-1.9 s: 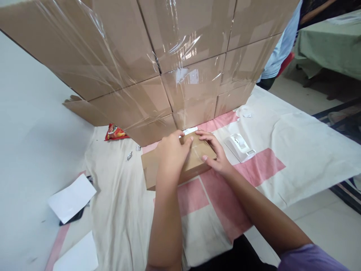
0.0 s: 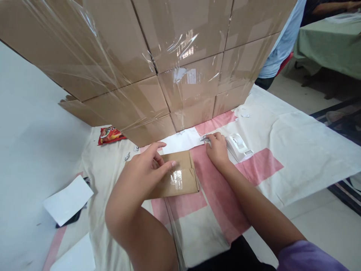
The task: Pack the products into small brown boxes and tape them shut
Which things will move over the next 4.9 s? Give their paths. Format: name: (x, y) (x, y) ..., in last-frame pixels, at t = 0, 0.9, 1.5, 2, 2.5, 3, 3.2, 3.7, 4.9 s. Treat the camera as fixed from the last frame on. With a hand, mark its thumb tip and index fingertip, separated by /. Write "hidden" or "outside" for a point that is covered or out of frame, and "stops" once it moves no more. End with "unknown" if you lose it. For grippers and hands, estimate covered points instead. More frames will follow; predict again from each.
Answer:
white sticker backing sheet: (181, 141) (181, 141) (167, 148) (182, 150) (189, 150) (185, 148) (183, 148) (181, 146) (192, 149)
small white label sticker: (205, 139) (204, 138) (197, 148) (218, 134) (209, 137) (200, 145) (201, 145) (163, 140) (195, 136)
short strip of clear tape: hidden hidden hidden (211, 134) (199, 138) (200, 138) (200, 138) hidden hidden
left hand: (174, 160)/(167, 150) (189, 153)/(188, 143) (193, 151)/(200, 148) (184, 148)/(189, 151) (188, 143)/(189, 131) (197, 148)/(197, 152) (194, 147)/(194, 153) (163, 144)/(162, 147) (195, 138)/(194, 138)
right hand: (208, 143)/(205, 139) (207, 140)/(207, 139) (201, 149)/(201, 149) (216, 134)/(217, 137) (210, 137)/(211, 140) (204, 144)/(204, 147) (208, 140)/(208, 144) (191, 151)/(196, 143) (218, 131)/(220, 130)

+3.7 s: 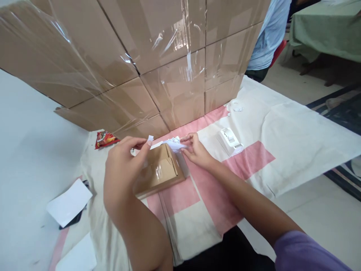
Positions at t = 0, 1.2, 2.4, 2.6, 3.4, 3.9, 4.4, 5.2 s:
small taped brown box: (148, 173) (148, 173) (148, 173) (148, 173) (137, 180) (150, 185) (146, 188) (146, 188)
white sticker backing sheet: (171, 145) (183, 147) (185, 151) (182, 148) stops
small white label sticker: (150, 140) (186, 134) (193, 140) (192, 143) stops
short strip of clear tape: hidden hidden hidden hidden (173, 173) (178, 180) (173, 185) (173, 185)
left hand: (148, 143)/(149, 147) (185, 136)/(186, 136) (188, 144)/(190, 145) (188, 131)/(186, 135) (113, 159)/(120, 165) (136, 160)/(140, 165) (129, 160)/(135, 166) (128, 160)/(133, 165)
right hand: (182, 148)/(186, 140) (208, 127)/(209, 126) (204, 129)/(206, 129) (205, 127)/(205, 128) (177, 171)/(169, 170) (181, 177)/(174, 172) (180, 182)/(171, 182) (175, 184)/(170, 183)

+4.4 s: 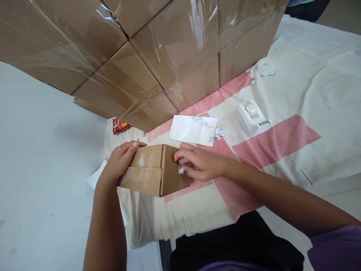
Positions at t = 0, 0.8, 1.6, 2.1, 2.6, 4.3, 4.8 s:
small taped brown box: (153, 170) (154, 170) (155, 167) (156, 163) (157, 163) (344, 34) (321, 10)
short strip of clear tape: (181, 169) (181, 168) (182, 165) (183, 162) (184, 162) hidden hidden
left hand: (138, 143)/(145, 149) (137, 144)/(144, 148) (138, 143)/(144, 148) (140, 142)/(145, 150) (142, 142)/(145, 151) (154, 184)/(156, 182) (148, 171)/(149, 168)
right hand: (189, 166)/(178, 166) (184, 168)/(178, 166) (185, 165)/(179, 162) (186, 161)/(182, 159) (187, 162)/(186, 157) (352, 55)/outside (294, 20)/outside

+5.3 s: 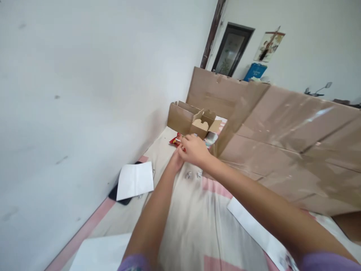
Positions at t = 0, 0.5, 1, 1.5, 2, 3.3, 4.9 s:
small brown box with tabbed flaps: (184, 118) (180, 114) (185, 95) (178, 123) (178, 129) outside outside
red snack packet: (177, 140) (179, 142) (166, 145) (166, 147) (173, 147) outside outside
left hand: (185, 144)/(183, 142) (180, 143)/(176, 137) (167, 145)/(157, 142) (163, 144)/(156, 143) (165, 144)/(159, 140) outside unknown
right hand: (182, 147)/(183, 145) (186, 118)/(185, 116) (188, 106)/(184, 101) (182, 127)/(177, 123) (178, 152)/(171, 139) outside outside

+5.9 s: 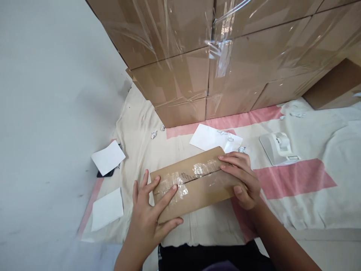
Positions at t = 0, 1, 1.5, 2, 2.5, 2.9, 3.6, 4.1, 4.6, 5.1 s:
small brown box with tabbed flaps: (193, 183) (193, 183) (189, 182) (177, 186) stops
piece of clear tape: hidden hidden hidden hidden hidden hidden (290, 158) (299, 164) (293, 164) (286, 164)
left hand: (178, 212)/(175, 185) (177, 208)/(175, 185) (169, 202)/(173, 185) (277, 254)/(300, 259) (293, 162)/(280, 135) (295, 161)/(288, 138) (294, 164)/(285, 131) (298, 162)/(283, 132) (296, 161)/(283, 131) (292, 162)/(281, 131)
right hand: (233, 186)/(220, 169) (233, 184)/(220, 171) (314, 166)/(301, 156) (306, 144)/(292, 153) (298, 144)/(291, 155) (292, 150)/(290, 154) (287, 152)/(291, 155) (295, 156)/(298, 162) (290, 163)/(293, 171) (283, 162)/(291, 171)

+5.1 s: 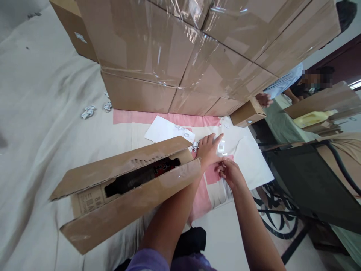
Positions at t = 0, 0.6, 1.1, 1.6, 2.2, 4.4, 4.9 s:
piece of clear tape: (222, 158) (223, 159) (223, 158) (225, 159) (230, 163) (236, 179) (201, 250)
right hand: (222, 156)/(223, 163) (223, 156)/(224, 164) (225, 154)/(225, 164) (225, 157)/(225, 164) (237, 168)/(232, 167) (239, 183)/(230, 178) (205, 256)/(199, 255)

